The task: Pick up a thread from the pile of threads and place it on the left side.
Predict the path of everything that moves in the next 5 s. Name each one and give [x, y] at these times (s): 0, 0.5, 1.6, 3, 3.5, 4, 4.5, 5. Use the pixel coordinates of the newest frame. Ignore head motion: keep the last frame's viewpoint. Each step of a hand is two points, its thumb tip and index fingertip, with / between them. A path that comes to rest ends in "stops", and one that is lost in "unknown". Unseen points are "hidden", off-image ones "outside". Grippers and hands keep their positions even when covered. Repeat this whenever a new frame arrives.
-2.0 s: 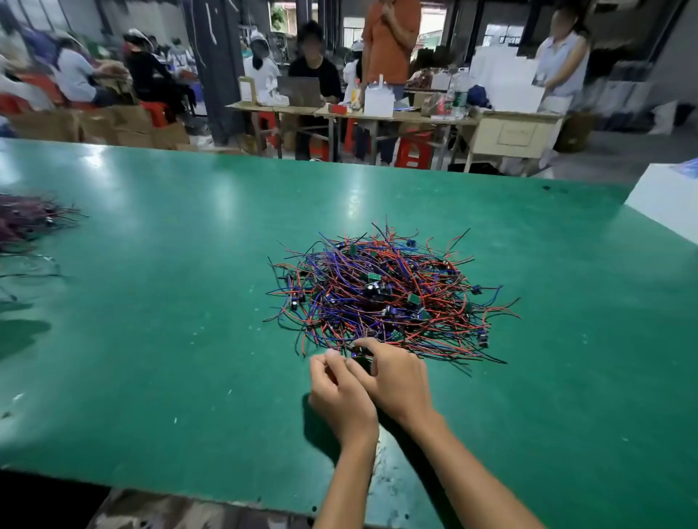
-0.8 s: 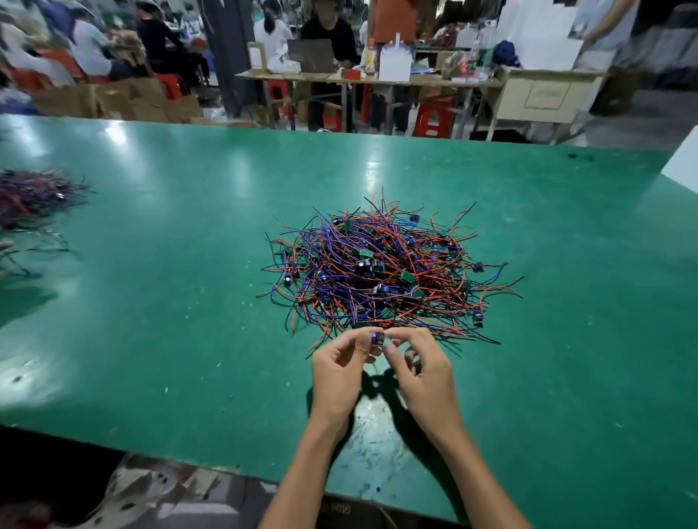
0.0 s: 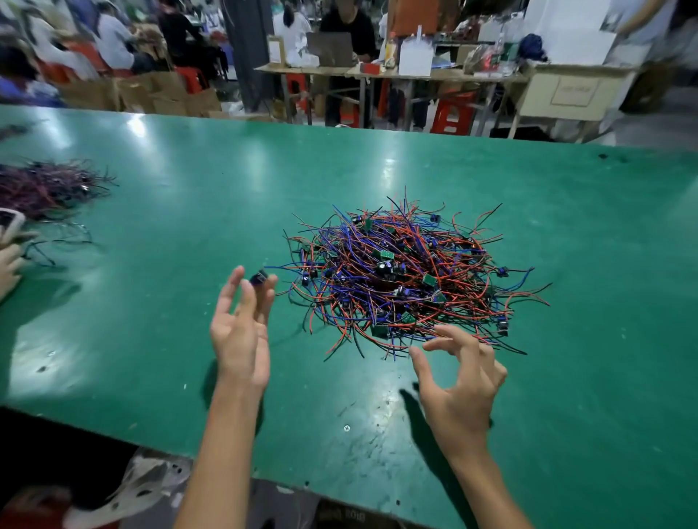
small circuit module with colored wires: [258, 279] [205, 299] [209, 313] [273, 258] [280, 284] stops
small circuit module with colored wires: hidden hidden hidden hidden hidden [352, 251] [410, 237] [412, 250]
left hand: [250, 285]/[244, 272] [228, 313]/[230, 302] [340, 266]/[322, 258] [296, 264]/[276, 263] [332, 265]/[332, 253] [334, 237]/[334, 243] [386, 162]/[383, 168] [372, 197]/[348, 175]
right hand: [416, 350]/[440, 331] [410, 360]/[409, 354] [418, 355]/[414, 352] [416, 358]/[409, 354] [415, 357]/[409, 353] [416, 355]/[410, 351] [406, 273]/[437, 239] [416, 254]/[393, 252]

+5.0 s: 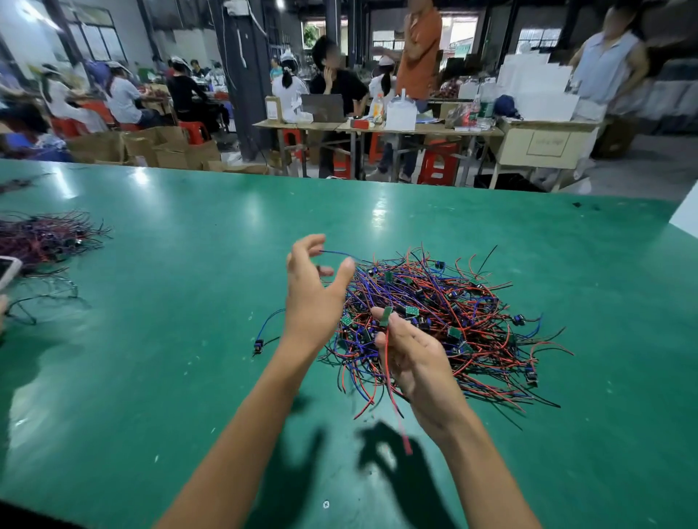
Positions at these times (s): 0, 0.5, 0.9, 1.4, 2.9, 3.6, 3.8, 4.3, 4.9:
small circuit module with colored wires: [386, 316] [371, 362] [260, 324] [268, 337] [255, 374] stops
small circuit module with colored wires: hidden hidden hidden hidden [282, 287] [259, 340] stops
small circuit module with colored wires: hidden hidden hidden hidden hidden hidden hidden [355, 354] [400, 312]
left hand: [348, 262]/[326, 241] [373, 346]/[388, 350] [275, 320]/[268, 316] [273, 330]/[255, 323] [279, 280]/[297, 282] [260, 351]/[267, 339] [288, 334]/[295, 323] [346, 354]/[337, 355] [373, 301]/[376, 307]
right hand: [391, 319]/[370, 315] [375, 350]/[359, 374] [411, 403]/[397, 413] [400, 410]/[388, 426] [402, 412]/[389, 430] [401, 411]/[388, 428] [401, 411]/[388, 427] [402, 413]/[390, 428] [374, 352]/[399, 311]

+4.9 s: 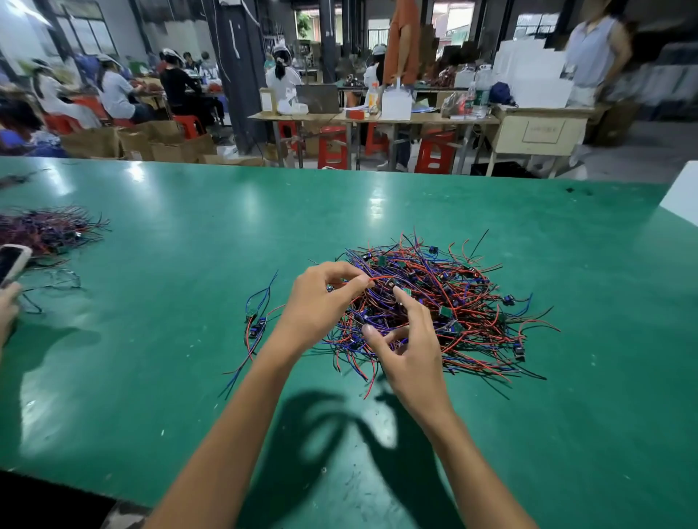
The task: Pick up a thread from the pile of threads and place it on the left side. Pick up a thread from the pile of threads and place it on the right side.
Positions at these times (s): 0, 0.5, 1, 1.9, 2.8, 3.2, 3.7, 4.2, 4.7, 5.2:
small circuit module with colored wires: [390, 288] [409, 308] [371, 313] [273, 314] [236, 346] stops
small circuit module with colored wires: hidden hidden hidden hidden hidden [354, 346] [361, 356] [361, 361] [440, 351] [377, 359]
left hand: [366, 278]/[368, 284] [346, 311]/[351, 307] [318, 304]/[319, 311] [290, 332]/[251, 324] [322, 313]/[313, 318] [348, 343]/[341, 348] [360, 356]/[356, 338] [372, 383]/[370, 347] [439, 397]/[450, 374] [381, 340]/[383, 345]
right hand: [367, 327]/[391, 288] [459, 306]/[448, 299] [420, 323]/[427, 305] [396, 405]/[382, 402] [397, 403]/[382, 401] [397, 406]/[383, 403] [367, 345]/[347, 356] [391, 342]/[381, 361] [443, 357]/[443, 378] [439, 380]/[439, 383]

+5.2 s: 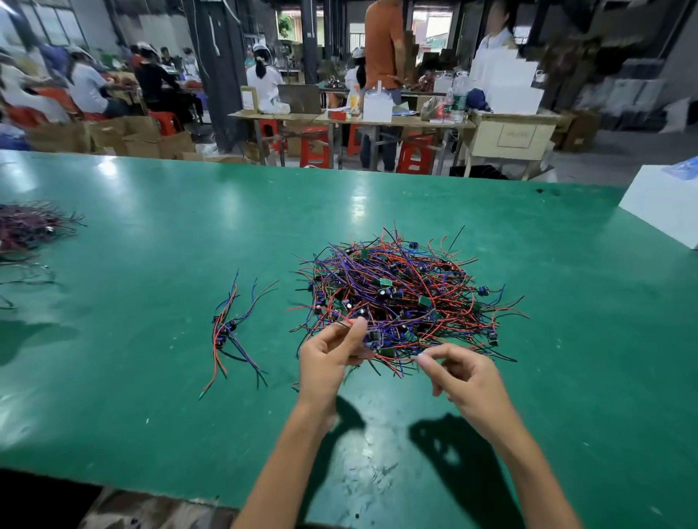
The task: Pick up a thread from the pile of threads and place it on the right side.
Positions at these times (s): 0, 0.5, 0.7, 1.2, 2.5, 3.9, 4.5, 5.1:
small circuit module with colored wires: [361, 340] [313, 310] [269, 278] [250, 316] stops
small circuit module with colored wires: hidden hidden hidden hidden [411, 304] [432, 377] [433, 378] [421, 382]
left hand: [365, 323]/[366, 329] [310, 296]/[314, 298] [269, 265]/[271, 264] [343, 308]/[336, 314] [349, 318]/[354, 317] [440, 392]/[443, 391] [436, 377]/[441, 379] [432, 377]/[429, 386]
right hand: [418, 358]/[419, 362] [420, 386]/[422, 385] [416, 393]/[417, 392] [419, 391]/[417, 390] [433, 298]/[420, 288] [452, 348]/[445, 338] [436, 360]/[424, 361] [454, 342]/[437, 343]

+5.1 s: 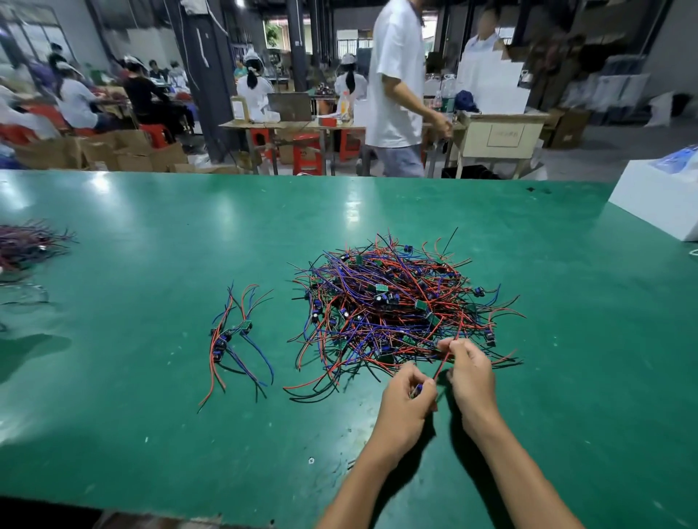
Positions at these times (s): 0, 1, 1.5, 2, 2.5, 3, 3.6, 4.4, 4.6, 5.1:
small circuit module with colored wires: [421, 387] [394, 341] [421, 356] [415, 406] [411, 407] [417, 415] [422, 409] [462, 397] [487, 382] [562, 333]
left hand: [431, 382]/[429, 391] [390, 337]/[387, 334] [413, 373]/[396, 350] [426, 375]/[443, 397] [421, 384]/[437, 397] [425, 403]/[440, 416] [431, 401]/[447, 418] [434, 410]/[430, 393] [434, 414]/[429, 394] [424, 405]/[428, 398]
right hand: [452, 345]/[435, 347] [404, 368]/[408, 348] [438, 343]/[428, 353] [420, 371]/[418, 384] [423, 373]/[415, 377] [443, 361]/[428, 368] [436, 366]/[415, 374] [478, 362]/[461, 368] [499, 339]/[480, 341] [549, 331]/[571, 326]

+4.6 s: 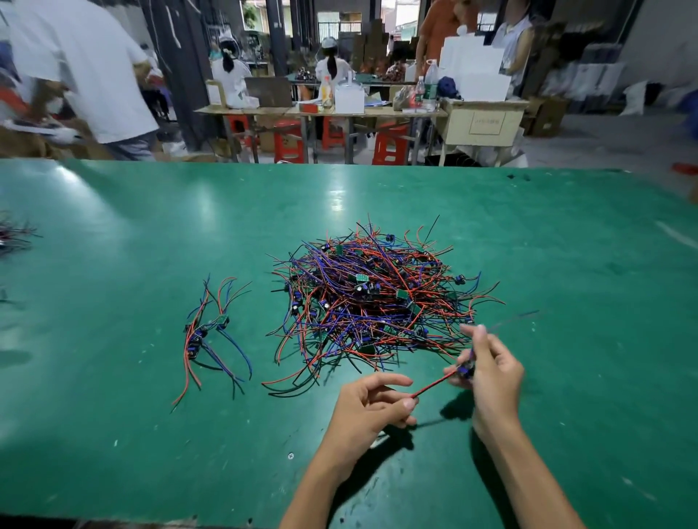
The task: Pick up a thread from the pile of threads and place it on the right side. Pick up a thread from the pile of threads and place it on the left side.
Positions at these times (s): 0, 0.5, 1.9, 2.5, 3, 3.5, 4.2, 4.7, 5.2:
small circuit module with colored wires: [466, 370] [539, 319] stops
small circuit module with colored wires: hidden [471, 328] [481, 306] [404, 305] [204, 317] [209, 309] stops
small circuit module with colored wires: hidden hidden hidden hidden hidden hidden [306, 309] [400, 305] [399, 308]
left hand: [414, 404]/[409, 384] [403, 395]/[407, 388] [410, 371]/[420, 364] [400, 312]/[404, 300] [219, 328]/[206, 333] [296, 326]/[292, 328] [307, 296]/[312, 287] [349, 337]/[355, 324] [354, 343]/[356, 332]
right hand: [478, 327]/[459, 329] [526, 316]/[548, 311] [484, 294]/[487, 283] [420, 306]/[420, 299] [398, 397]/[391, 386] [397, 399]/[389, 393] [374, 357]/[363, 350] [388, 298]/[373, 295] [410, 310]/[401, 303]

